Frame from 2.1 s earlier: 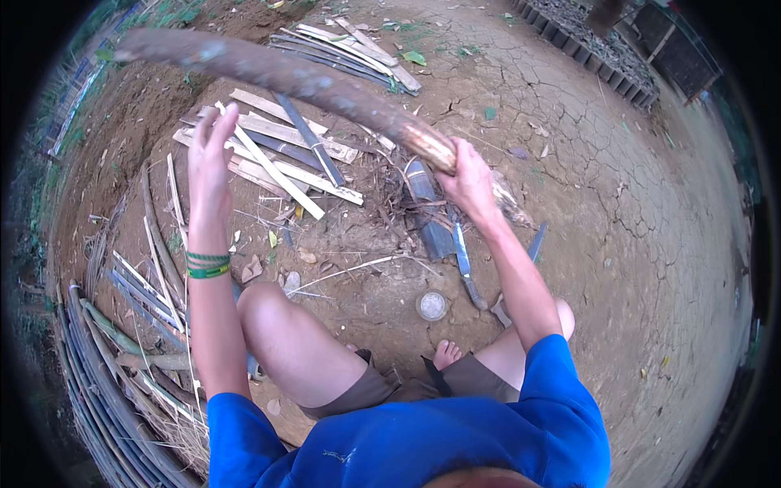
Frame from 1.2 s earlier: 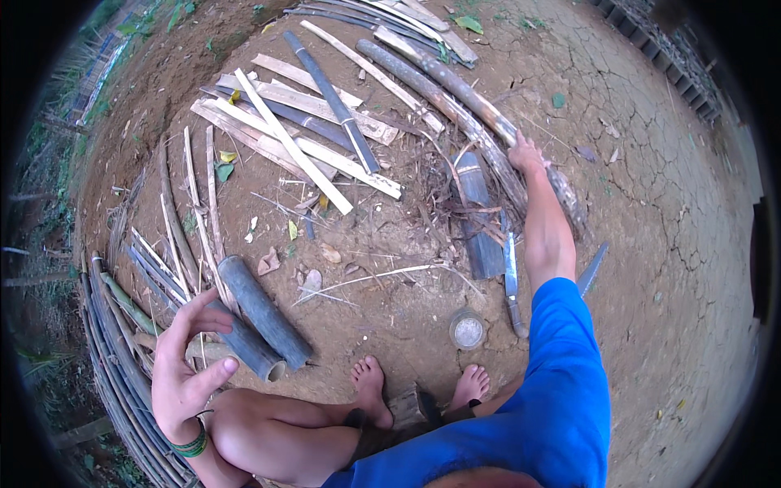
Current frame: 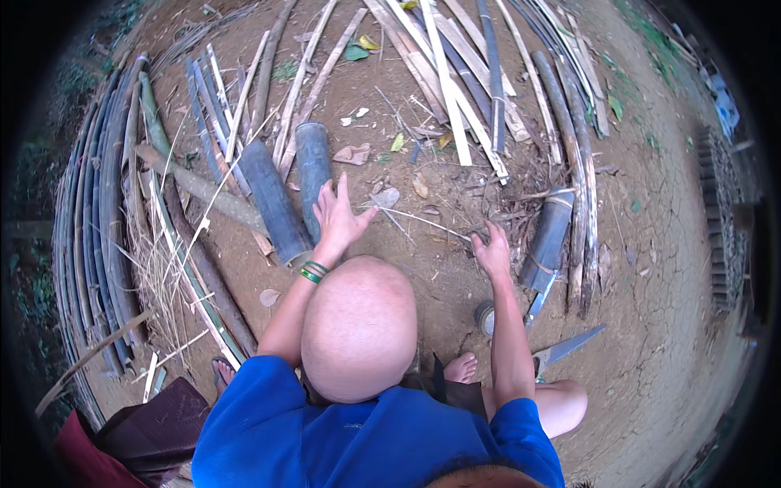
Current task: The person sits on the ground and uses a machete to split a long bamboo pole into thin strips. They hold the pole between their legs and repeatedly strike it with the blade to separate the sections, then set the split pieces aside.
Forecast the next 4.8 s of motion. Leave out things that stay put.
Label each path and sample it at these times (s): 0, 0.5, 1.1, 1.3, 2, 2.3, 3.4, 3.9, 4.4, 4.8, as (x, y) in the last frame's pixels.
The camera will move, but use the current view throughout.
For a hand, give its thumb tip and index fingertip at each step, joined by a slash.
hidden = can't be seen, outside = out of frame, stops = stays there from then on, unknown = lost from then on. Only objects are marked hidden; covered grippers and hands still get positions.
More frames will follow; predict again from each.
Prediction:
thick lichen-spotted log: (205, 192) (205, 192) (205, 192) (205, 192) (206, 193) (193, 204) (155, 304) (129, 407) (296, 200) (396, 185)
short blue-grey bamboo tube: (273, 203) (271, 194) (303, 219) (325, 231) stops
short blue-grey bamboo tube: (314, 177) (314, 177) (329, 190) (352, 178) (424, 186) stops
long thin pale bamboo sliver: (205, 220) (205, 220) (205, 220) (205, 220) (205, 220) (197, 211) (198, 230) (99, 336) (290, 154) (300, 226)
left hand: (374, 210)/(341, 174) (309, 224)/(262, 213) (334, 276)/(293, 253) (344, 297)/(312, 278) (304, 225)/(281, 240) (277, 237)/(280, 236) (234, 332)/(245, 318) (239, 377)/(262, 346) (222, 316)/(218, 261) (174, 203)/(164, 173)
right hand: (474, 237)/(488, 220) (428, 295)/(465, 263) (425, 283)/(465, 259) (427, 283)/(466, 258) (425, 283)/(467, 259) (422, 285)/(464, 261) (343, 225)/(348, 225) (261, 151)/(267, 178) (375, 122)/(363, 119) (441, 165)/(420, 156)

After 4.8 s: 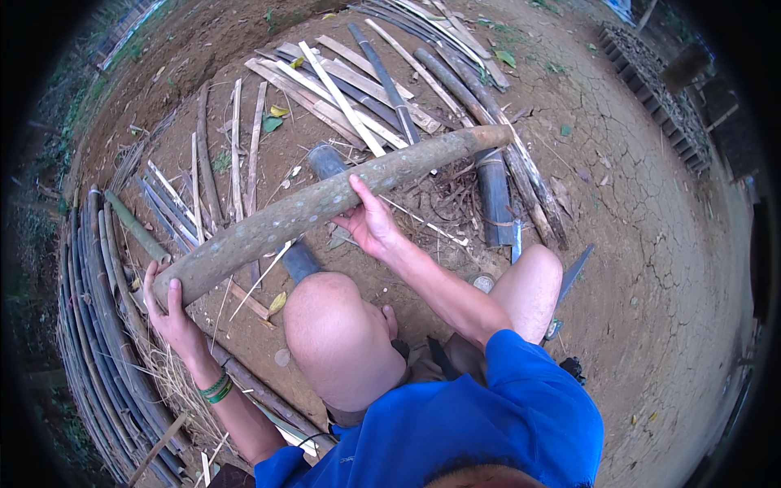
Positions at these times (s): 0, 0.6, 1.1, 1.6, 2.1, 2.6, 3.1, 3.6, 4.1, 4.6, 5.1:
thick lichen-spotted log: (320, 201) (294, 162) (320, 127) (280, 144) (275, 174) (294, 200) (310, 187) (301, 199) (333, 200) (293, 196) (258, 206)
machete: (516, 238) (516, 238) (516, 251) (516, 215) (366, 130) (363, 161) (457, 151) (431, 154) (451, 149) (446, 153) (420, 149)
long thin pale bamboo sliver: (271, 266) (358, 194) (341, 203) stops
left hand: (172, 279)/(157, 262) (108, 239)/(129, 200) (191, 136)/(201, 105) (86, 149)/(114, 119) (121, 259)/(112, 162) (170, 360)/(110, 255) (178, 335)/(141, 233) (181, 346)/(134, 258) (195, 330)/(177, 314) (170, 335)/(132, 246) (128, 323)/(129, 219)
right hand: (355, 177)/(342, 179) (415, 167)/(419, 165) (500, 283)/(521, 279) (507, 243)/(512, 255) (394, 184)/(398, 207) (420, 197)/(421, 219) (462, 183)/(457, 208) (447, 179)/(452, 208) (471, 179)/(475, 206) (451, 166)/(454, 193) (437, 182)/(441, 204)

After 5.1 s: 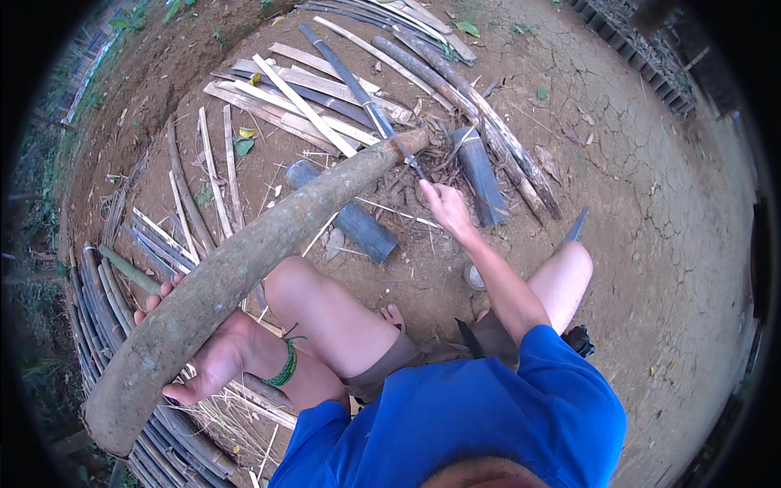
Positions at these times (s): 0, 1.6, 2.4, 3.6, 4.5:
thick lichen-spotted log: (250, 256) (265, 256) (279, 254) (300, 260) (308, 265)
machete: (400, 149) (380, 183) (427, 163) (402, 184) (417, 168)
left hand: (169, 407)/(137, 316) (161, 422)/(99, 347) (148, 350)/(143, 371) (175, 376)/(181, 394) (200, 390)/(217, 411)
right hand: (423, 182)/(430, 200) (425, 208)/(435, 223) (456, 197)/(468, 218) (442, 213)/(456, 236) (451, 189)/(473, 210)

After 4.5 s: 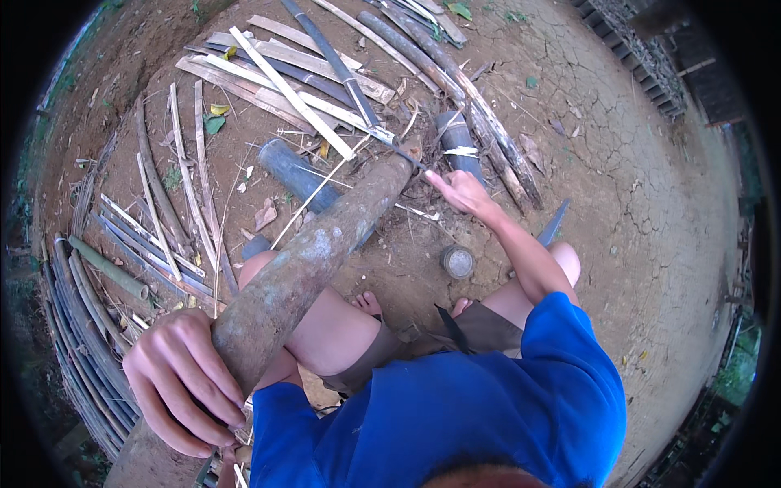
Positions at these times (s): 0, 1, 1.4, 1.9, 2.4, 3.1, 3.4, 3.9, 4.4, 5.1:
thick lichen-spotted log: (293, 274) (287, 275) (236, 266) (244, 226) (248, 241) (263, 253) (255, 258) (218, 254) (205, 229) (228, 186)
machete: (400, 152) (413, 146) (384, 159) (439, 156) (396, 159) (412, 159) (409, 153) (397, 140) (442, 155) (455, 145)
left hand: (189, 429)/(209, 446) (170, 412)/(184, 428) (113, 365)/(124, 384) (92, 347)/(98, 315) (97, 356)/(112, 362) (117, 359)/(130, 379) (120, 359)/(132, 380) (133, 410)/(101, 335) (113, 389)/(87, 263) (88, 380)/(73, 227)
right hand: (435, 176)/(456, 199) (441, 180)/(450, 201) (422, 173)/(431, 198) (438, 174)/(443, 201) (423, 180)/(433, 211) (435, 183)/(444, 208) (430, 170)/(444, 198) (422, 179)/(429, 204) stops

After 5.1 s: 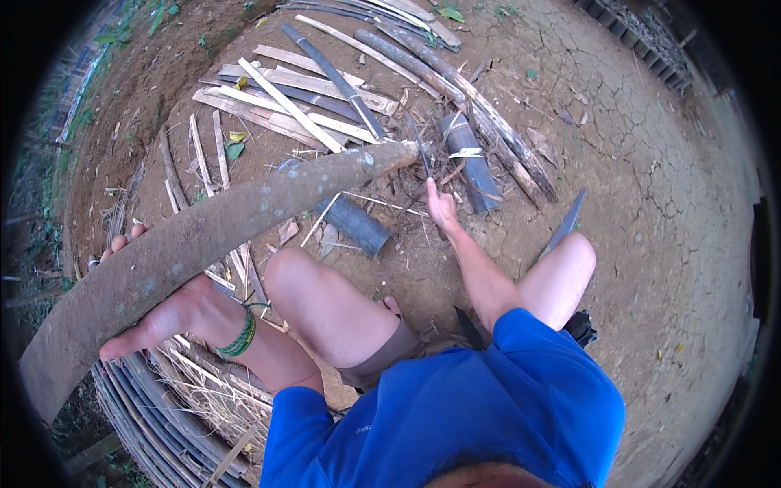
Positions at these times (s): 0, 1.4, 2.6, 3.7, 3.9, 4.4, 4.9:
thick lichen-spotted log: (207, 229) (187, 231) (192, 222) (213, 264) (219, 258) (191, 257) (200, 239)
machete: (422, 151) (413, 158) (399, 156) (355, 178) (369, 176) (362, 181) (356, 166)
left hand: (111, 385)/(94, 274) (86, 323)/(86, 262) (110, 253)/(114, 240) (114, 331)/(113, 302) (103, 326)/(105, 302) (107, 334)/(90, 283) (97, 294)/(100, 246)
right hand: (413, 182)/(416, 212) (421, 180)/(427, 205) (407, 180)/(416, 207) (384, 204)/(396, 225) (382, 204)/(395, 231) (394, 198)/(401, 222) (380, 202)/(389, 230)

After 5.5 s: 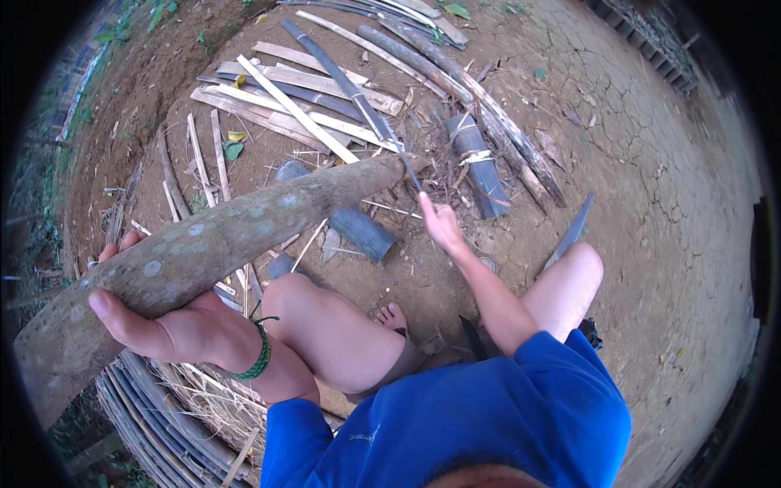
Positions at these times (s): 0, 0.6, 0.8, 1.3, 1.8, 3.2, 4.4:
thick lichen-spotted log: (214, 239) (203, 230) (201, 204) (193, 197) (186, 231) (246, 222) (247, 225)
machete: (406, 165) (408, 155) (441, 150) (383, 140) (373, 159) (444, 186) (441, 193)
left hand: (88, 302)/(96, 248) (73, 277)/(87, 241) (64, 271)/(80, 234) (76, 254)/(90, 226) (76, 288)/(88, 253) (126, 258)/(136, 237) (124, 260)/(132, 242)
right hand: (425, 190)/(429, 217) (435, 184)/(438, 212) (441, 180)/(440, 206) (403, 175)/(406, 207) (404, 186)/(415, 215) (440, 216)/(446, 232) (448, 210)/(453, 228)

